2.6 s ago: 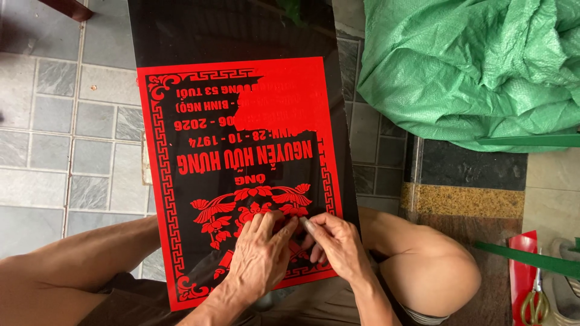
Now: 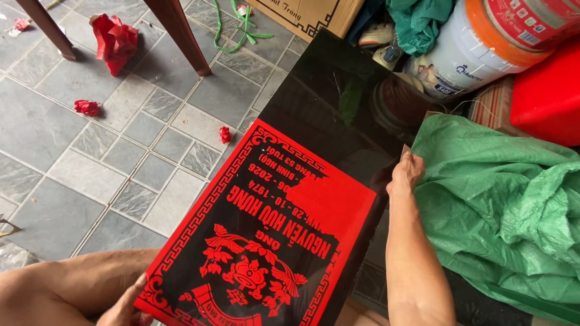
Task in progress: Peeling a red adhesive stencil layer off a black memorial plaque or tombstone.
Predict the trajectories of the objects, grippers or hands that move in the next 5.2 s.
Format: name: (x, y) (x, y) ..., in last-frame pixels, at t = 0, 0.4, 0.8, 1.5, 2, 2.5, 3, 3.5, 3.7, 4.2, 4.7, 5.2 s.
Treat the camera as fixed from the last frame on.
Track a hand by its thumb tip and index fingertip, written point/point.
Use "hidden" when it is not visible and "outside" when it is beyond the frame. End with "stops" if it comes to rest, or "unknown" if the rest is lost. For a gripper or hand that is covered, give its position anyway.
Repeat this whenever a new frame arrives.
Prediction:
black memorial plaque with red stencil: (292, 192) (290, 182) (297, 187) (286, 204) (284, 207) (289, 203) (271, 217) (276, 210) (288, 213) stops
small metal blade: (405, 151) (411, 165) (423, 181) (451, 163) (448, 196) (452, 265) outside outside outside (307, 301) stops
left hand: (115, 290)/(114, 314) (124, 226)/(130, 258) (127, 208)/(123, 249) unknown
right hand: (408, 153)/(406, 153) (410, 166)/(409, 166) (421, 182)/(420, 181) (451, 156)/(450, 154) (451, 188)/(448, 185) (455, 261)/(448, 251) outside outside outside (309, 304)/(306, 306) stops

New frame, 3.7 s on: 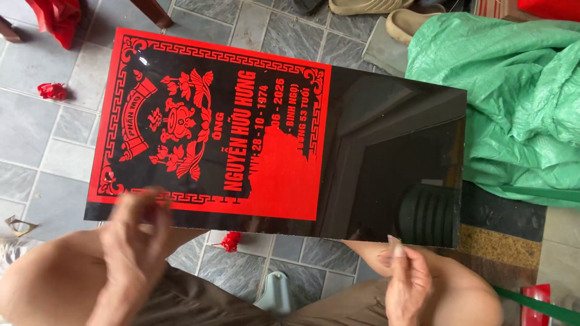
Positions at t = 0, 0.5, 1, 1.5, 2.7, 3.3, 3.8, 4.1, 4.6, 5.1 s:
small metal blade: (393, 244) (324, 220) (324, 219) (324, 220) (340, 204) (339, 206) (338, 205) (342, 207) (343, 206) (338, 216)
left hand: (164, 207)/(160, 198) (302, 256)/(304, 233) (308, 245)/(308, 221) (312, 242)/(314, 213) (312, 200)/(305, 205) (302, 192)/(296, 195) (323, 242)/(315, 232) (298, 219)/(283, 190) (313, 232)/(313, 211) (311, 239)/(318, 215)
right hand: (397, 254)/(394, 249) (327, 221)/(324, 224) (327, 220)/(325, 224) (327, 219)/(323, 225) (346, 205)/(338, 209) (344, 207)/(337, 209) (345, 206)/(336, 208) (349, 208)/(342, 211) (350, 207)/(343, 211) (343, 218)/(337, 218)

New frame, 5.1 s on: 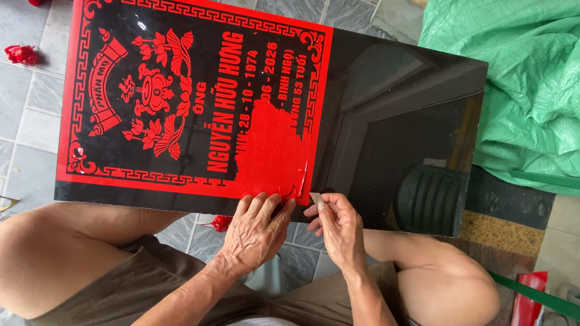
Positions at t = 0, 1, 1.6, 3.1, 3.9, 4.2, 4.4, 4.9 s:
small metal blade: (316, 198) (308, 199) (305, 197) (299, 193) (306, 193) stops
thin strip of red vinyl: hidden hidden hidden (235, 175) (175, 193) (173, 207) (186, 196) (193, 190)
left hand: (283, 223)/(291, 198) (275, 233)/(285, 207) (272, 234)/(282, 208) (234, 169)/(234, 175) (157, 195)/(161, 192) (138, 202)/(142, 197) (177, 201)/(168, 185) (188, 194)/(189, 195)
right hand: (321, 202)/(315, 201) (298, 198)/(299, 203) (295, 196)/(293, 201) (300, 192)/(296, 196) (305, 191)/(304, 195) stops

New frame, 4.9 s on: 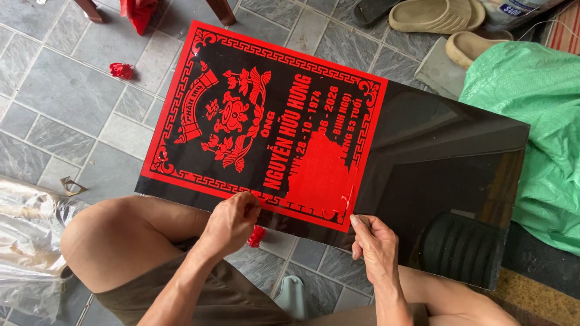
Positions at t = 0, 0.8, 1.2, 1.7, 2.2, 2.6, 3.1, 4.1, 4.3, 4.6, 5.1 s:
small metal blade: (355, 219) (290, 224) (274, 208) (273, 206) (273, 205) (267, 211) (285, 211) (282, 208) (283, 210) (264, 223) (253, 198)
left hand: (255, 206)/(254, 207) (249, 227)/(250, 216) (247, 220)/(247, 210) (255, 222)/(258, 201) (258, 221)/(262, 199) (253, 228)/(257, 208) (262, 215)/(263, 190) (231, 182)/(230, 185) (207, 195)/(206, 199) (219, 236)/(218, 225) (205, 238)/(210, 206)
right hand: (354, 218)/(351, 223) (293, 228)/(290, 228) (272, 209)/(274, 218) (272, 206)/(273, 214) (272, 205)/(272, 214) (269, 211)/(265, 218) (285, 212)/(281, 216) (285, 211)/(281, 215) (284, 211)/(281, 216) (267, 226)/(266, 227) (254, 203)/(255, 204)

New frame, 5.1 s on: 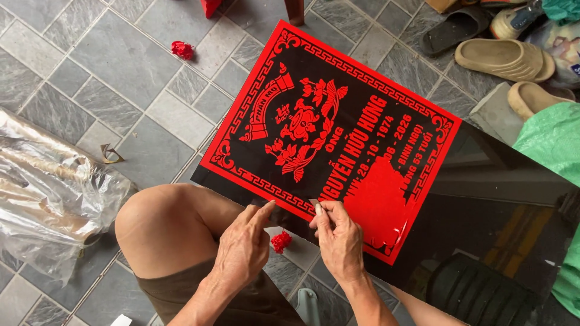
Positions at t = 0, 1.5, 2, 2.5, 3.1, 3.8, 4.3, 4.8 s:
small metal blade: (315, 205) hidden hidden hidden hidden hidden (258, 181) (251, 180)
left hand: (260, 233)/(272, 203) (248, 228)/(256, 202) (249, 227)/(255, 200) (252, 229)/(260, 202) (258, 225)/(266, 209) (252, 219)/(256, 198) (236, 201)/(235, 185) (234, 200)/(233, 180)
right hand: (316, 211)/(315, 211) (294, 227)/(297, 225) (288, 227)/(291, 225) (293, 236)/(296, 235) (316, 248)/(321, 251) (303, 231)/(309, 232) (261, 184)/(262, 189) (253, 180)/(255, 189)

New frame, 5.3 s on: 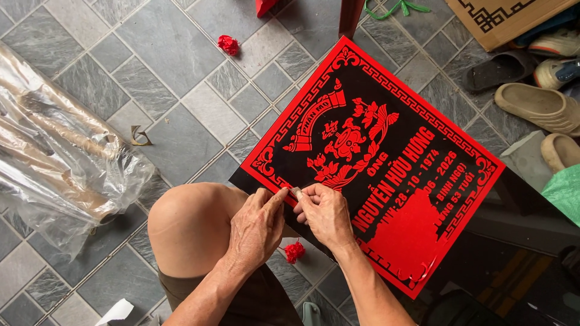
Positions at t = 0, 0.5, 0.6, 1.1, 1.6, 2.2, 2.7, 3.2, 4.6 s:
small metal blade: (295, 192) (295, 191) (295, 192) (294, 193) (302, 196) (332, 243) (284, 175) (273, 165) (269, 158)
tiny T-shaped red vinyl scrap: hidden hidden hidden hidden (295, 194) (317, 233) (310, 241) stops
left hand: (282, 209)/(286, 187) (282, 211)/(286, 187) (282, 213)/(289, 187) (279, 208)/(286, 187) (283, 223)/(295, 192) (309, 273)/(320, 240) (254, 194)/(253, 170) (258, 187)/(262, 160) (262, 169)/(262, 160)
right hand: (298, 192)/(297, 200) (297, 192)/(296, 201) (295, 191)/(296, 201) (297, 191)/(291, 199) (308, 197)/(300, 204) (335, 245)/(331, 250) (285, 178)/(287, 184) (273, 164)/(275, 172) (279, 162)/(275, 154)

